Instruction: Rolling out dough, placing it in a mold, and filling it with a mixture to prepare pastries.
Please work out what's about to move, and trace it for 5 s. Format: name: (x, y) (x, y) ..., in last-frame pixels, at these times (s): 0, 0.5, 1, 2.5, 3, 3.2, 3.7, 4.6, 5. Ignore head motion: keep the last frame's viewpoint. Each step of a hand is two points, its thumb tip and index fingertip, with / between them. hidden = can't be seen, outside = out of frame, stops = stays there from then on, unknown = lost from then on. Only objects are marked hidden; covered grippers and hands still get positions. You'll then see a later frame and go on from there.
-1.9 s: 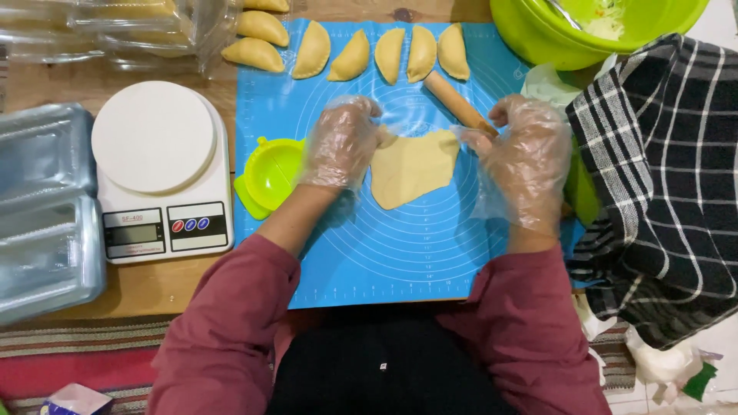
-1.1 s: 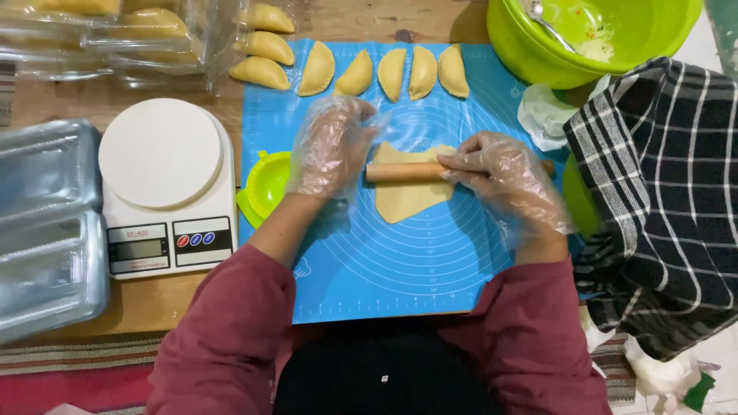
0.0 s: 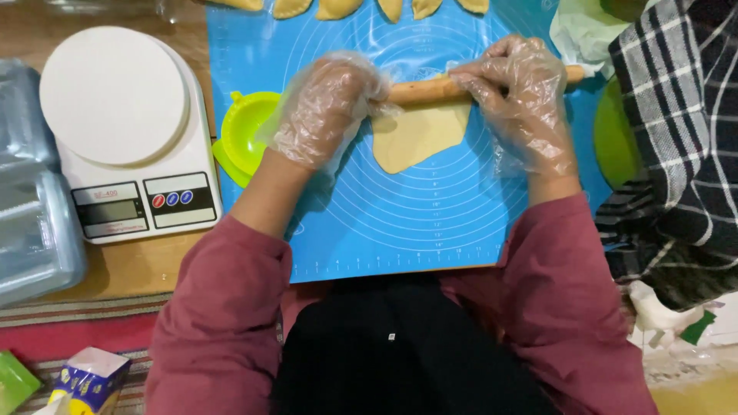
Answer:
wooden rolling pin: (476, 85) (476, 74) (472, 67) (475, 84) (480, 94) (482, 108) (484, 119) (491, 134) (491, 140)
left hand: (373, 91)/(372, 87) (385, 82)/(372, 72) (383, 73)/(366, 68) (374, 108)/(371, 97) (381, 125)/(378, 116) (385, 132)/(377, 127) (401, 142)/(381, 140) (397, 169)/(403, 154) (408, 180)/(401, 164)
right hand: (462, 72)/(456, 63) (460, 53)/(456, 57) (458, 40)/(457, 55) (460, 80)/(451, 69) (463, 98)/(466, 89) (467, 118)/(467, 100) (470, 126)/(468, 112) (479, 142)/(471, 133) (481, 151)/(473, 138)

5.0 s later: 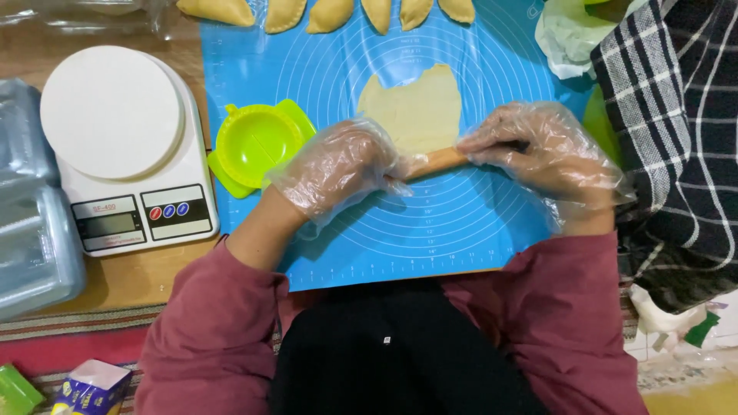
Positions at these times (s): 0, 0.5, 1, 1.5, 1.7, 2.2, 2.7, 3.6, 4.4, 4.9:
wooden rolling pin: (477, 148) (479, 168) (477, 171) (454, 121) (446, 110) (441, 128) (448, 129) (467, 142) (471, 166) (471, 166)
flat sheet of dough: (411, 119) (411, 119) (411, 119) (411, 119) (411, 119) (411, 119) (411, 119) (411, 119) (407, 135) (407, 130)
lime green dumpling mold: (258, 145) (258, 145) (258, 145) (258, 145) (258, 145) (258, 145) (258, 145) (258, 145) (277, 142) (325, 142)
left hand: (399, 189)/(391, 172) (404, 211)/(400, 197) (403, 209)/(378, 204) (391, 145)/(371, 123) (360, 134)/(342, 112) (385, 180)/(374, 164) (401, 186)/(380, 178) (414, 194)/(403, 190) (329, 162)/(293, 159) (359, 123)/(342, 109)
right hand: (467, 159)/(459, 146) (472, 184)/(460, 168) (467, 190)/(455, 175) (451, 137)/(434, 115) (433, 122)/(415, 101) (435, 138)/(419, 123) (445, 89)/(468, 104) (457, 108)/(486, 126) (440, 69)/(444, 67) (441, 61)/(447, 60)

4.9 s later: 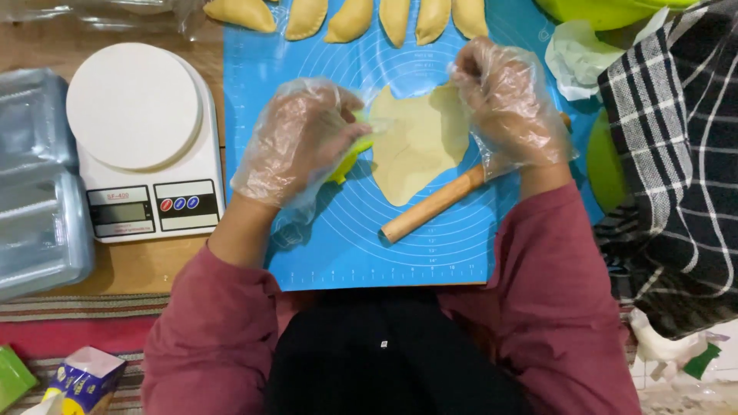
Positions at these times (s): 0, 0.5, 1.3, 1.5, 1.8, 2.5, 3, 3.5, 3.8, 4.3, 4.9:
flat sheet of dough: (419, 139) (422, 155) (424, 160) (427, 167) (435, 181) (272, 215) (291, 170) (297, 150) (299, 146) (297, 145) (303, 146)
lime green dumpling mold: (338, 146) (323, 147) stops
left hand: (373, 130)/(357, 115) (430, 97)/(425, 88) (372, 105)/(388, 119) (383, 118)/(394, 136) (399, 158)/(418, 160) (230, 178)/(246, 159) (273, 108)/(299, 109) (280, 95)/(287, 90) (285, 106)/(287, 90) (287, 111)/(279, 92) (285, 114)/(277, 87)
right hand: (455, 76)/(461, 75) (451, 109)/(444, 76) (459, 125)/(453, 86) (464, 136)/(462, 96) (488, 156)/(483, 113) (356, 194)/(346, 155) (364, 121)/(370, 100) (351, 97)/(352, 78) (351, 91)/(343, 69) (343, 82)/(336, 64) (333, 88)/(338, 65)

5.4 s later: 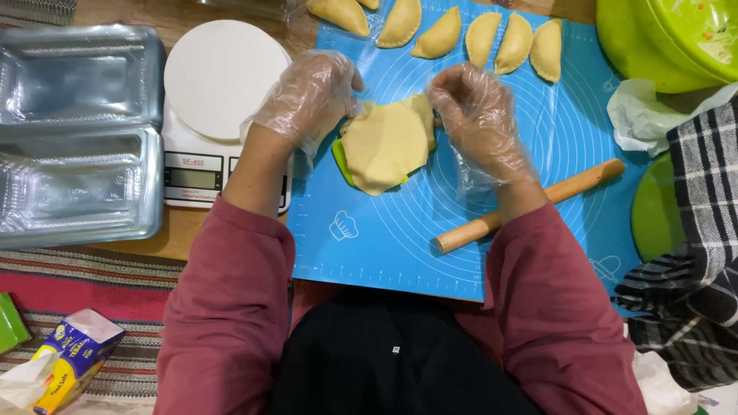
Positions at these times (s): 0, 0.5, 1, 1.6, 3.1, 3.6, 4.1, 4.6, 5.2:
flat sheet of dough: (387, 143) (394, 147) (396, 160) (393, 159) (399, 159) (430, 140) (647, 25) outside outside
lime green dumpling mold: (382, 148) (388, 151) (391, 165) (390, 165) (395, 164) (423, 146) (622, 45) outside outside
metal spoon: hidden hidden hidden hidden hidden (691, 16) (691, 16) outside outside
left hand: (353, 101)/(354, 94) (402, 127)/(386, 93) (399, 123)/(395, 107) (401, 108)/(401, 91) (408, 121)/(390, 103) (439, 114)/(437, 82) outside outside outside
right hand: (434, 91)/(433, 90) (458, 138)/(449, 125) (441, 143)/(438, 128) (437, 138)/(437, 124) (402, 214)/(413, 122) (644, 271)/(688, 162) outside (734, 28)/(734, 30) outside

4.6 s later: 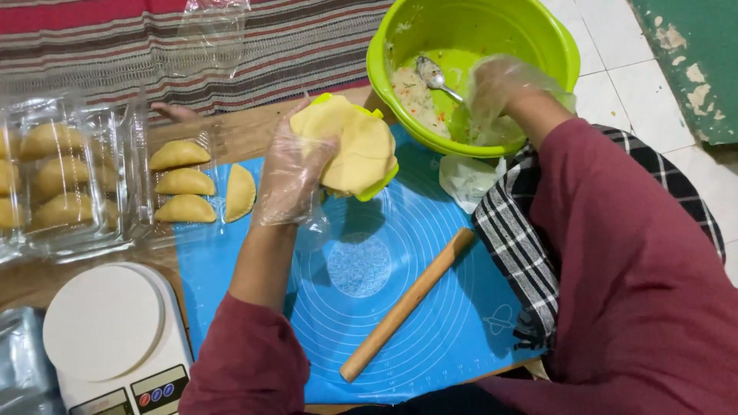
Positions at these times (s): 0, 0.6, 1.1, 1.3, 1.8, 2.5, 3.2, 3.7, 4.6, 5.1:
flat sheet of dough: (347, 146) (351, 151) (352, 152) (358, 153) (364, 151) stops
lime green dumpling mold: (351, 150) (353, 154) (354, 156) (359, 156) (366, 156) stops
metal spoon: (447, 89) (466, 74) (487, 125) (479, 123) (474, 114) (466, 120) (471, 122) (485, 127) (492, 103) (493, 101)
left hand: (334, 138)/(312, 102) (341, 136)/(316, 103) (339, 135)/(316, 106) (343, 136)/(322, 108) (349, 139)/(332, 112) (348, 134)/(333, 108) (349, 137)/(337, 109) (347, 135)/(329, 107) (349, 138)/(337, 109) (349, 138)/(335, 109)
right hand: (488, 108)/(491, 107) (506, 56)/(505, 78) (540, 97)/(505, 110) (532, 98)/(496, 114) (502, 98)/(498, 115) (507, 114)/(491, 115) (502, 113)/(491, 123) (516, 118)/(499, 122) (529, 100)/(525, 101) (535, 97)/(527, 95)

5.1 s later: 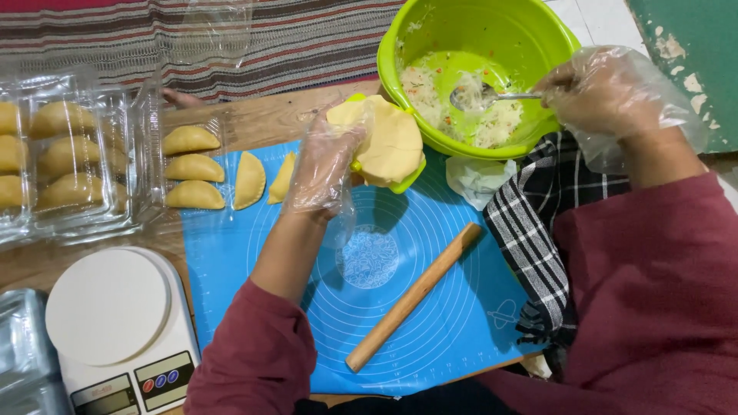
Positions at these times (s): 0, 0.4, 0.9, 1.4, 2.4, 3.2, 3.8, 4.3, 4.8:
metal spoon: (503, 97) (500, 94) (497, 122) (500, 109) (488, 113) (434, 126) (479, 92) (498, 121) (502, 95)
left hand: (363, 128)/(348, 99) (361, 128)/(349, 102) (363, 126)/(345, 97) (364, 127)/(354, 99) (365, 123)/(358, 100) (363, 124)/(365, 106) (356, 121)/(354, 97) stops
right hand: (545, 94)/(536, 93) (570, 66)/(567, 72) (533, 107)/(520, 110) (539, 97)/(531, 99) (526, 105)/(515, 107) (513, 110)/(499, 115) (526, 88)/(512, 90) (541, 112)/(520, 114) (553, 93)/(536, 93)

